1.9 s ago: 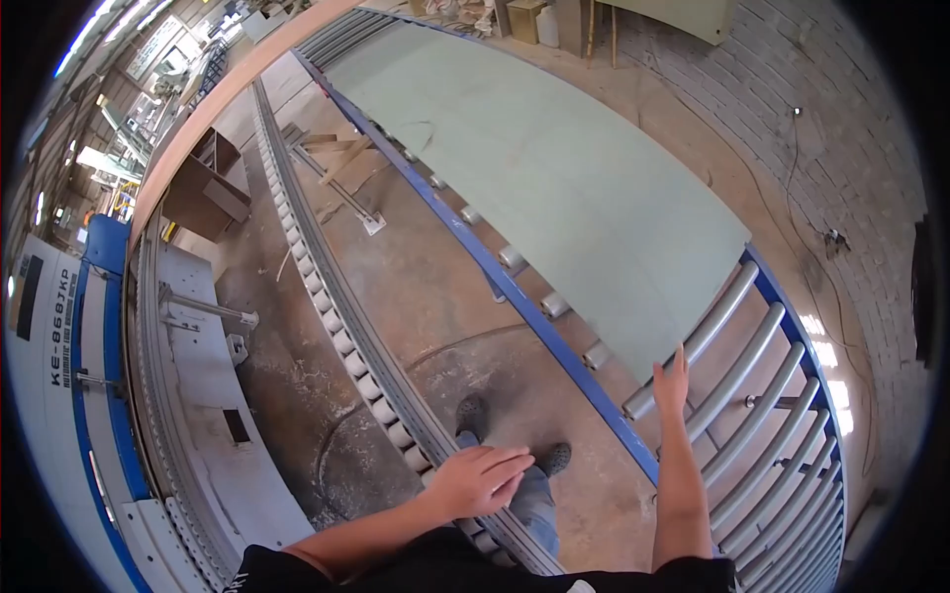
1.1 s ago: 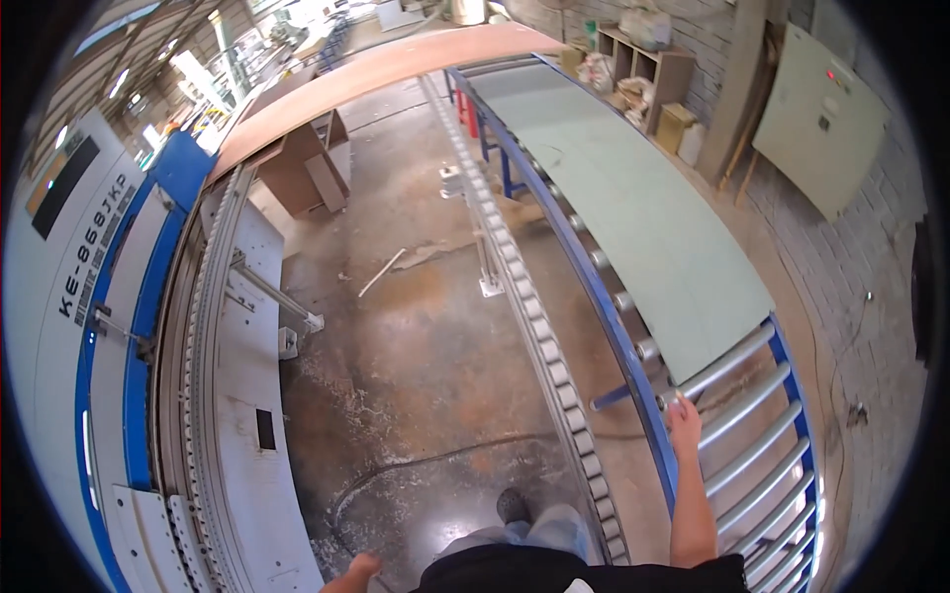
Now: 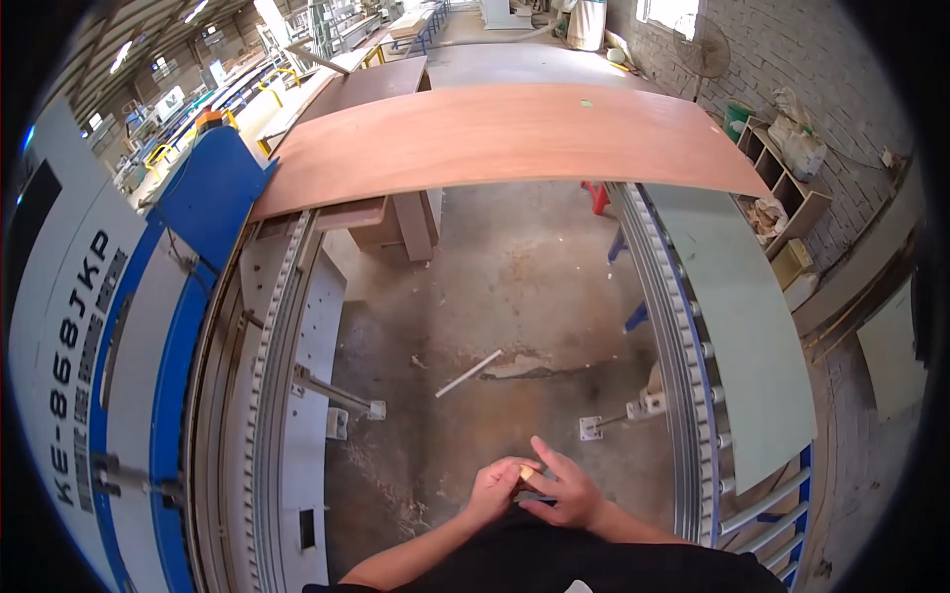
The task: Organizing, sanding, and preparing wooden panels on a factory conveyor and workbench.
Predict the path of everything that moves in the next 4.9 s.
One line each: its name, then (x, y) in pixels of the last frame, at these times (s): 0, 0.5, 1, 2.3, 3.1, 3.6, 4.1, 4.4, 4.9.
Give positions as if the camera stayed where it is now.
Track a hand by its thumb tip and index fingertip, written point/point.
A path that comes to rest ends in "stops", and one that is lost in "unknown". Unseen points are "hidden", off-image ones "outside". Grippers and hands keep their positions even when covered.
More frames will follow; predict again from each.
left hand: (512, 465)/(535, 463) (510, 279)/(529, 285) (478, 219)/(492, 224) (433, 297)/(425, 291) (448, 269)/(436, 270) (487, 173)/(486, 174) (481, 133)/(477, 139) (468, 70)/(465, 71) (420, 58)/(411, 60)
right hand: (522, 505)/(519, 474) (523, 299)/(517, 273) (484, 229)/(476, 206) (517, 252)/(520, 243) (546, 263)/(554, 248) (548, 225)/(558, 227) (549, 171)/(556, 175) (528, 107)/(533, 109) (415, 79)/(409, 79)

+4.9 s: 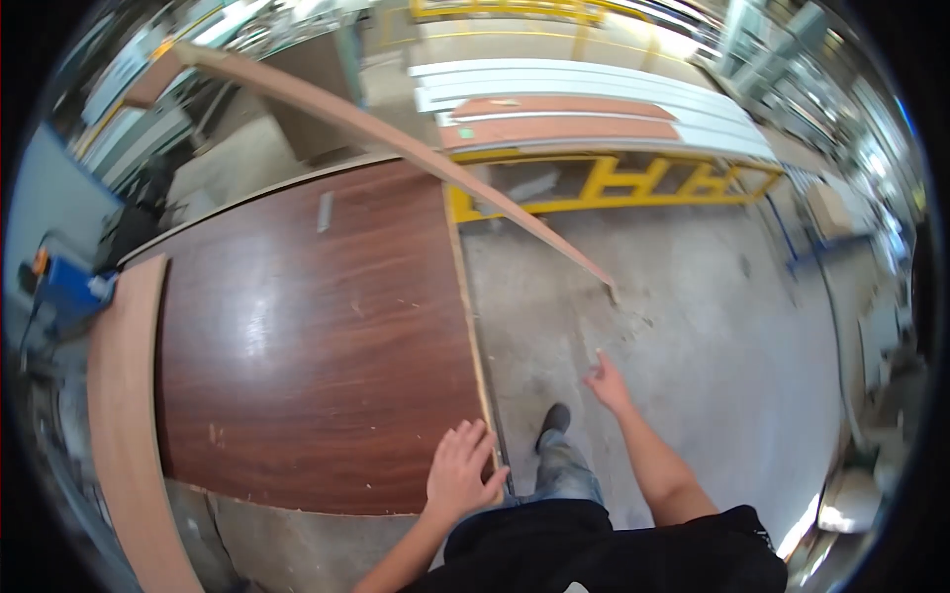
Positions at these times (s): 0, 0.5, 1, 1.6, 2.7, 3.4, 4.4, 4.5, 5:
large reddish wood-veneer panel: (126, 445) (126, 445) (126, 445) (126, 445) (126, 445) (156, 591) (143, 441) (143, 445) (155, 481)
long wooden stick with end blocks: (386, 136) (353, 112) (255, 192) outside (182, 591) (183, 545) (195, 521) stops
left hand: (507, 468)/(494, 435) (480, 448)/(462, 426) (487, 443)/(463, 433) (576, 569)/(556, 571) outside outside outside/(201, 592) outside/(200, 588) outside/(217, 592)
right hand: (585, 380)/(603, 352) (507, 222)/(499, 195) (545, 244)/(522, 225) (536, 502)/(458, 479) outside/(158, 577) outside (148, 284)/(150, 258) (150, 268)/(154, 243) (160, 255)/(169, 236)

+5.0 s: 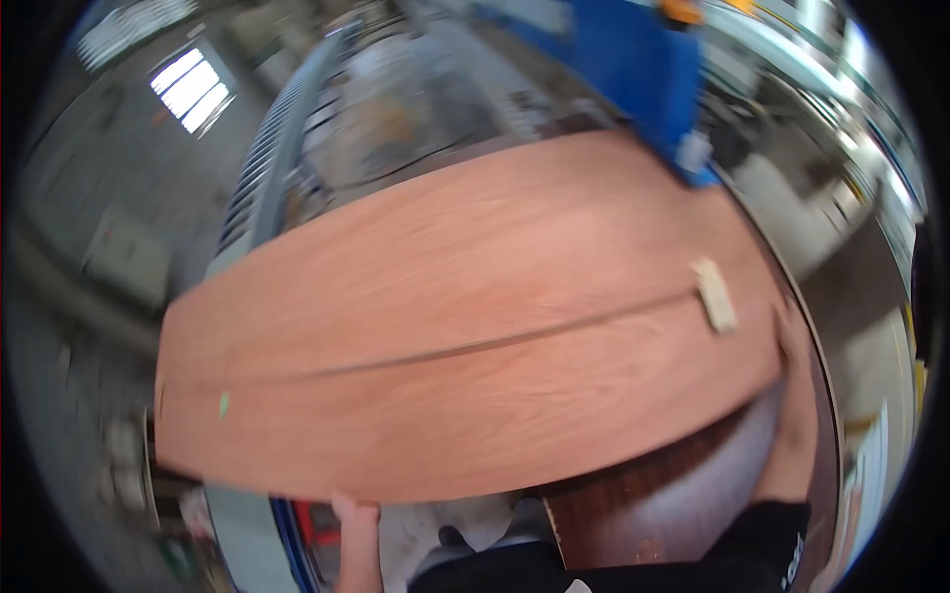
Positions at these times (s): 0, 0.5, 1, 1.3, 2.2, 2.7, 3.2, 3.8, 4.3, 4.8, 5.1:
large reddish wood-veneer panel: (453, 319) (387, 359) (351, 385) (414, 379) (407, 489) (453, 527) (466, 539) (494, 526) (508, 531) (525, 467) (503, 433)
left hand: (330, 476)/(347, 459) (310, 484)/(323, 470) (291, 459)/(305, 451) (282, 446)/(296, 440) (353, 539)/(327, 521) (346, 554)/(333, 528) outside outside outside outside (394, 587)/(382, 579)
right hand: (774, 304)/(783, 295) (789, 394)/(792, 389) (747, 534)/(755, 523) unknown

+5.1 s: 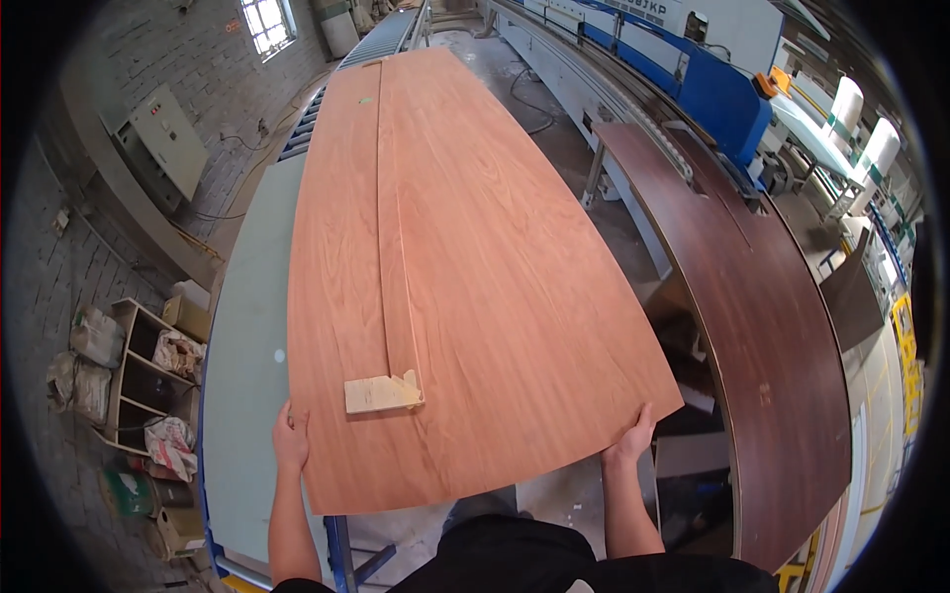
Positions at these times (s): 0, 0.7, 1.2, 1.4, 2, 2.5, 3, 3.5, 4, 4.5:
large reddish wood-veneer panel: (445, 252) (437, 130) (440, 85) (435, 69) (432, 38) (432, 26) (435, 16) (436, 8) (437, 3) outside
left hand: (305, 411)/(298, 407) (307, 253)/(295, 251) (325, 167)/(315, 167) (338, 137)/(326, 138) (361, 81)/(352, 82) (378, 56)/(369, 57) (387, 40)/(380, 39) (394, 26)/(392, 28) (400, 19)/(398, 20) (403, 12)/(402, 13)
right hand: (651, 403)/(650, 394) (616, 223)/(609, 225) (556, 138)/(551, 146) (542, 109)/(538, 117) (504, 59)/(503, 65) (492, 43)/(491, 48) (480, 25)/(480, 28) (472, 15)/(472, 18) (467, 6)/(467, 9) (463, 2)/(463, 5)

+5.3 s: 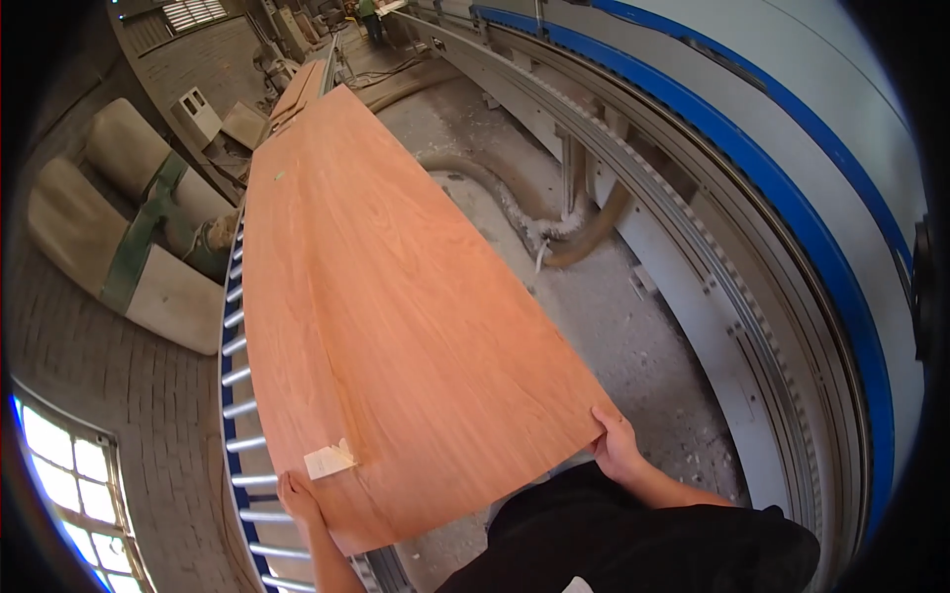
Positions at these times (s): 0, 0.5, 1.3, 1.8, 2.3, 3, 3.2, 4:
large reddish wood-veneer panel: (378, 304) (343, 173) (344, 90) (342, 68) (344, 59) (347, 49) (347, 47) (347, 39)
left hand: (290, 477)/(285, 473) (281, 307)/(272, 310) (292, 163)/(286, 167) (308, 122)/(302, 124) (309, 100)/(305, 102) (311, 83)/(308, 86) (313, 78)/(310, 81) (318, 65)/(315, 67)
right hand: (597, 408)/(591, 400) (501, 214)/(503, 218) (422, 95)/(428, 101) (409, 61)/(412, 65) (399, 57)/(402, 60) (386, 47)/(388, 51) (384, 43)/(386, 47) (379, 35)/(380, 40)

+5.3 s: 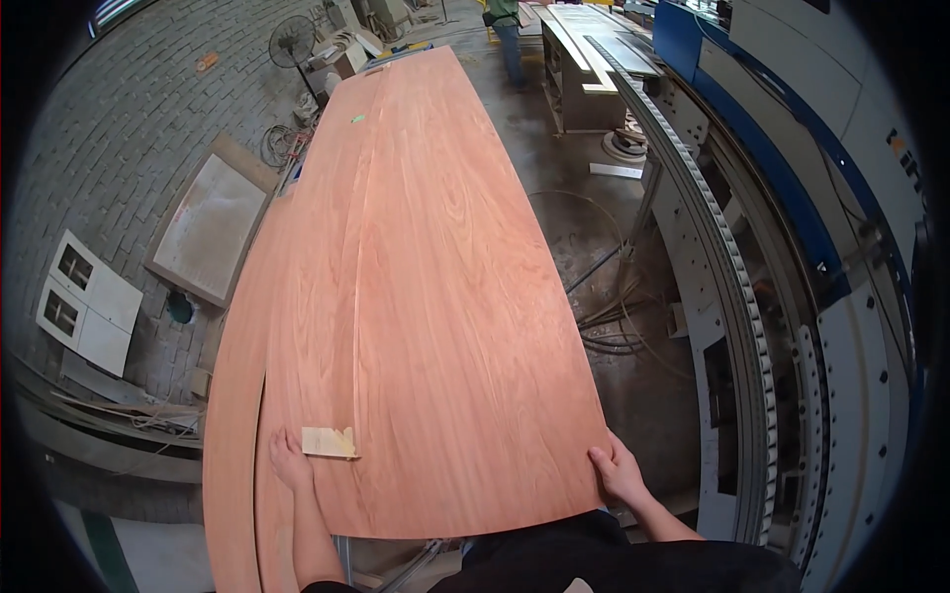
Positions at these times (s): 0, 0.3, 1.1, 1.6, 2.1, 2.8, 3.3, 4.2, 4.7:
large reddish wood-veneer panel: (423, 282) (423, 250) (386, 238) (388, 251) (387, 225) (394, 217) stops
long wooden stick with end blocks: (349, 245) (349, 245) (349, 245) (349, 245) (349, 245) (345, 190) (344, 187) (362, 209) (358, 222)
left hand: (290, 439)/(281, 431) (291, 429)/(275, 437) (275, 377)/(264, 390) (274, 369)/(265, 384) (273, 371)/(265, 385) (351, 307)/(330, 296) (343, 303)/(323, 288) (373, 361)/(341, 341) (373, 384)/(343, 362)
right hand: (593, 452)/(600, 427) (599, 406)/(602, 386) (561, 369)/(565, 356) (561, 367)/(571, 348) (555, 359)/(564, 338) (552, 349)/(581, 326) (542, 349)/(577, 321) (518, 332)/(538, 289) (431, 326)/(444, 289)

